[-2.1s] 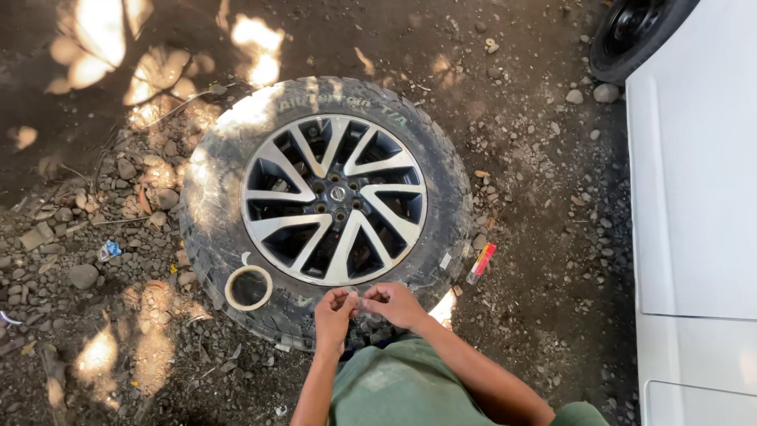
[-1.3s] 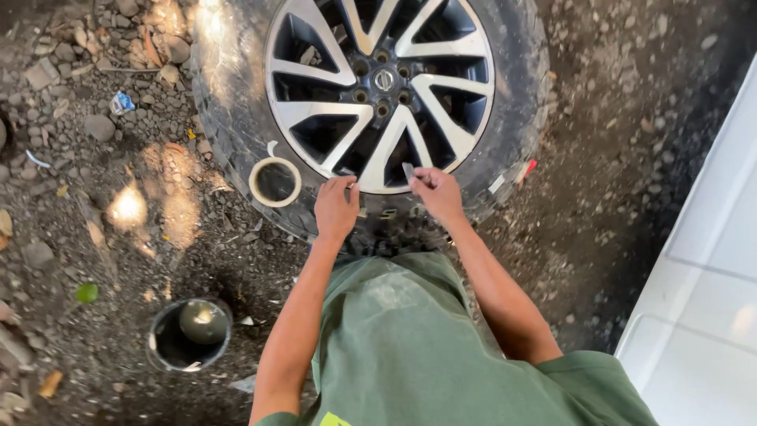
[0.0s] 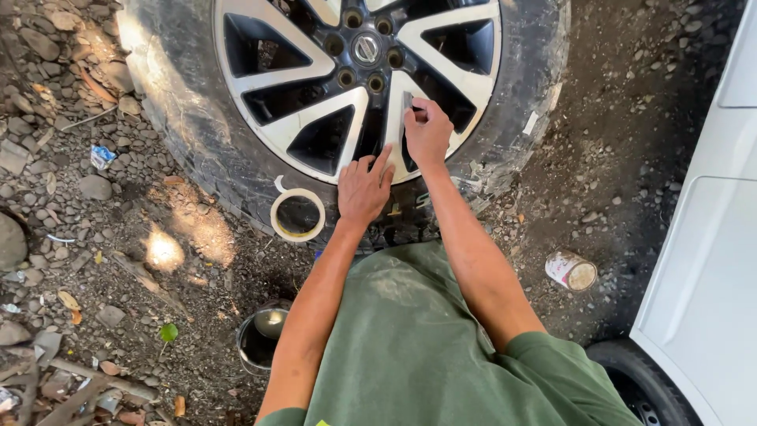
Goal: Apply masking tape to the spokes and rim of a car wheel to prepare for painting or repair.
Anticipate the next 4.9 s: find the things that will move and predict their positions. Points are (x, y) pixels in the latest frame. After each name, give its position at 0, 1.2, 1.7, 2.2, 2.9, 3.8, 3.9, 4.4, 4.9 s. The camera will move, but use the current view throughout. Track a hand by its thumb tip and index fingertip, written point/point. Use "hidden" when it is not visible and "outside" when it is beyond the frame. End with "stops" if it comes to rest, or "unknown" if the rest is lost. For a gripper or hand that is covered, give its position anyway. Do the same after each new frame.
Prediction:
small metal cutter blade: (408, 102) (406, 100) (405, 102) (404, 103) (403, 114) (403, 126) (402, 128) (402, 134) (401, 141)
right hand: (408, 110)/(414, 102) (406, 107)/(413, 99) (403, 111)/(410, 102) (404, 114)/(410, 104) (402, 121)/(408, 112) (402, 134)/(407, 126) (402, 136)/(407, 130) (401, 142)/(405, 136) (401, 150)/(405, 143)

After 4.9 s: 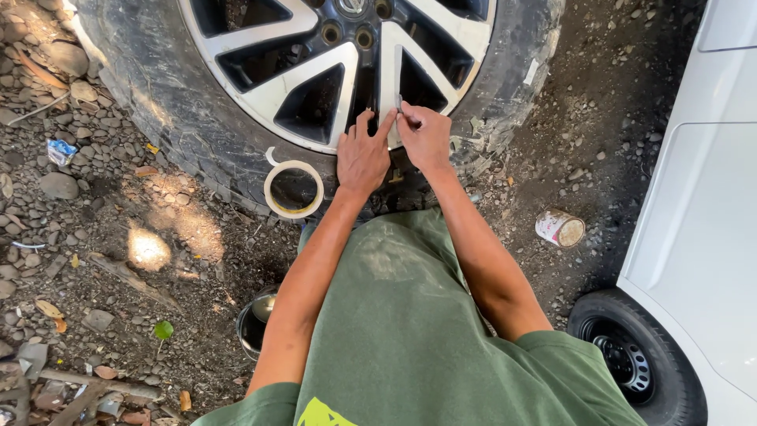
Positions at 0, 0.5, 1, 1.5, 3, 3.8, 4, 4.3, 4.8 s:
small metal cutter blade: (399, 103) (400, 109) (403, 115) (403, 120) (336, 142) (360, 132) (373, 125) (377, 123) (390, 121)
narrow strip of masking tape: hidden hidden hidden hidden (396, 96) (405, 62) (402, 80) (452, 80) (488, 83)
left hand: (382, 139)/(393, 107) (383, 142)/(395, 112) (381, 154)/(397, 121) (380, 159)/(399, 126) (345, 136)/(343, 141) (363, 128)/(359, 127) (381, 127)/(368, 114) (389, 127)/(372, 107) (401, 35)/(390, 36)
right hand: (400, 113)/(403, 105) (402, 120)/(405, 110) (407, 125)/(408, 116) (409, 130)/(407, 118) (394, 91)/(393, 97) (415, 80)/(413, 85) (418, 95)/(415, 101) (467, 96)/(464, 101) (500, 102)/(498, 106)

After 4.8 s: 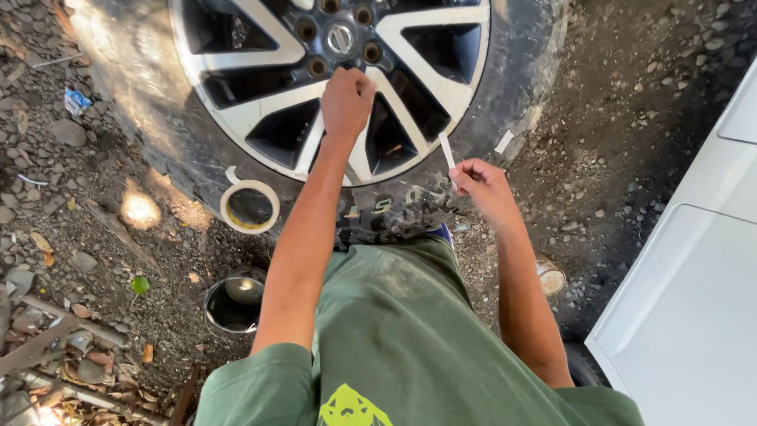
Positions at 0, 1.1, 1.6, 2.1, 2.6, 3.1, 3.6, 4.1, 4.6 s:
narrow strip of masking tape: (447, 154) (423, 149) (425, 146) (409, 175) (396, 167) (397, 143) (388, 115) (403, 119) (409, 116)
left hand: (377, 90)/(366, 89) (411, 138)/(410, 136) (412, 132)/(410, 132) (423, 183)/(404, 170) (410, 171)/(386, 167) (420, 177)/(392, 144) (416, 138)/(389, 113) (423, 140)/(406, 119) (426, 137)/(410, 119)
right hand: (454, 174)/(453, 176) (435, 166)/(435, 165) (441, 158)/(440, 157) (431, 187)/(430, 186) (436, 185)/(429, 187) (431, 195)/(419, 170) (440, 187)/(450, 151) (444, 157)/(447, 151) (442, 148)/(444, 144)

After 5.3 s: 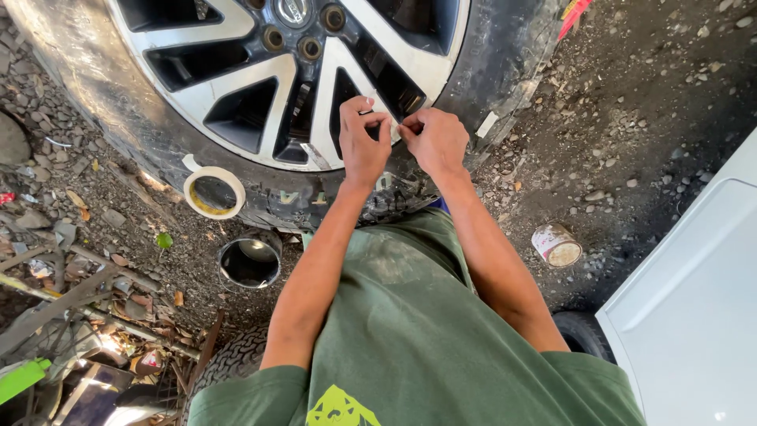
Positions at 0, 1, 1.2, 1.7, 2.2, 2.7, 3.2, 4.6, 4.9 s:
narrow strip of masking tape: (367, 103) (359, 96) (364, 91) (362, 94) (362, 94) (362, 92) (361, 94) (356, 87) (342, 80)
left hand: (387, 120)/(369, 104) (384, 115)/(357, 103) (388, 114)/(363, 94) (387, 113)/(363, 97) (386, 111)/(363, 97) (384, 109)/(363, 94) (384, 110)/(363, 96) (388, 107)/(359, 97) (384, 99)/(346, 88)

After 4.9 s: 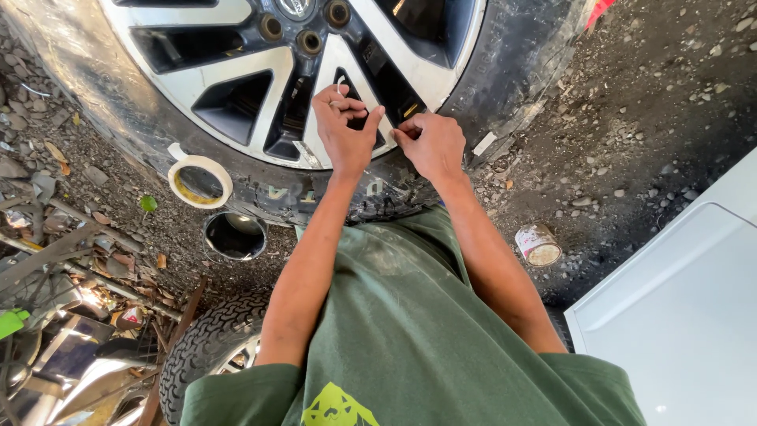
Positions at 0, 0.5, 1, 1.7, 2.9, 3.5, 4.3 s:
narrow strip of masking tape: (341, 86) (317, 110) (366, 129) (372, 152) (343, 109) (352, 114) (350, 114)
left hand: (382, 109)/(345, 96) (323, 105)/(322, 102) (348, 110)/(360, 130) (380, 159)/(367, 152) (374, 128)/(343, 105) (379, 129)/(352, 109) (380, 117)/(347, 111)
right hand: (393, 133)/(403, 129) (381, 117)/(390, 112) (390, 132)/(387, 123) (392, 158)/(392, 160) (391, 153)/(382, 124) (410, 148)/(386, 119) (396, 114)/(397, 101)

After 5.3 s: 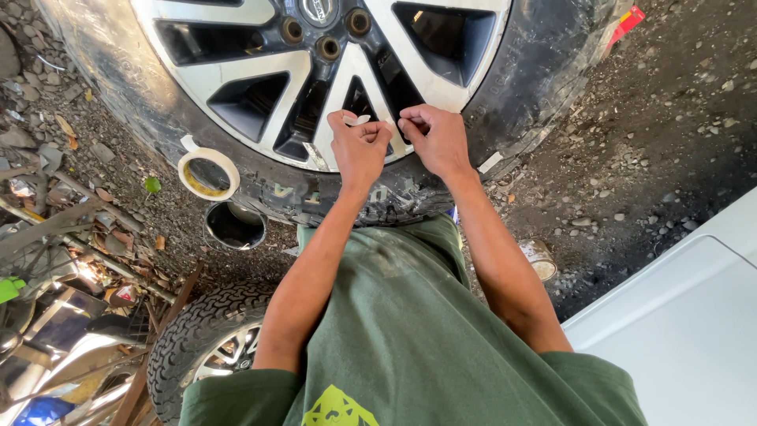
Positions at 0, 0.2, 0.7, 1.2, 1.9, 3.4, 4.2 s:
narrow strip of masking tape: (357, 120) (358, 119) (357, 119) (354, 119) (335, 133) (294, 209) (399, 189)
left hand: (386, 125)/(355, 118) (387, 125)/(356, 117) (388, 123)/(356, 116) (385, 122)/(353, 117) (365, 134)/(338, 130) (254, 191)/(292, 204) (370, 180)/(369, 168)
right hand: (403, 123)/(406, 112) (403, 123)/(405, 112) (397, 120)/(403, 113) (391, 117)/(400, 114) (386, 121)/(396, 118) (339, 216)/(344, 199) (408, 195)/(408, 186)

